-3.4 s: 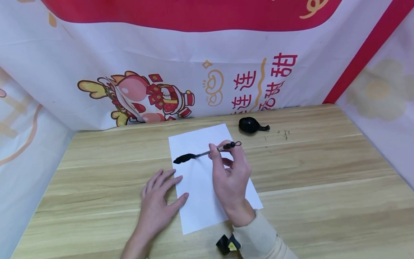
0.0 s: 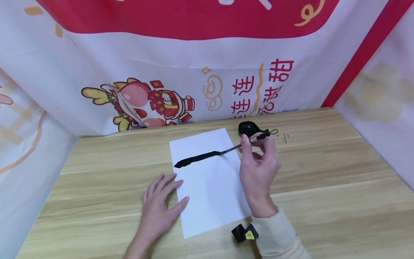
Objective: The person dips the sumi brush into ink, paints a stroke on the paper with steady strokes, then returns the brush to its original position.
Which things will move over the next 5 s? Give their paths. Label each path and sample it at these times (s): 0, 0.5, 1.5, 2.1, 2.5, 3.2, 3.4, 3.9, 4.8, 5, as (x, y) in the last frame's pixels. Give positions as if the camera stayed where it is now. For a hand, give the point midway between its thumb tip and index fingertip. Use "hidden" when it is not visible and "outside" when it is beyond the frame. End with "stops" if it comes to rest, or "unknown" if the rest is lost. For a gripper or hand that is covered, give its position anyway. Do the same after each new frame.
sumi ink brush: (243, 144) (247, 143) (253, 142) (255, 141) (256, 141) (289, 131) (295, 128) (284, 130) (286, 125) (285, 127)
right hand: (244, 137) (248, 135) (255, 134) (256, 133) (258, 132) (293, 121) (301, 115) (285, 115) (283, 117) (278, 125)

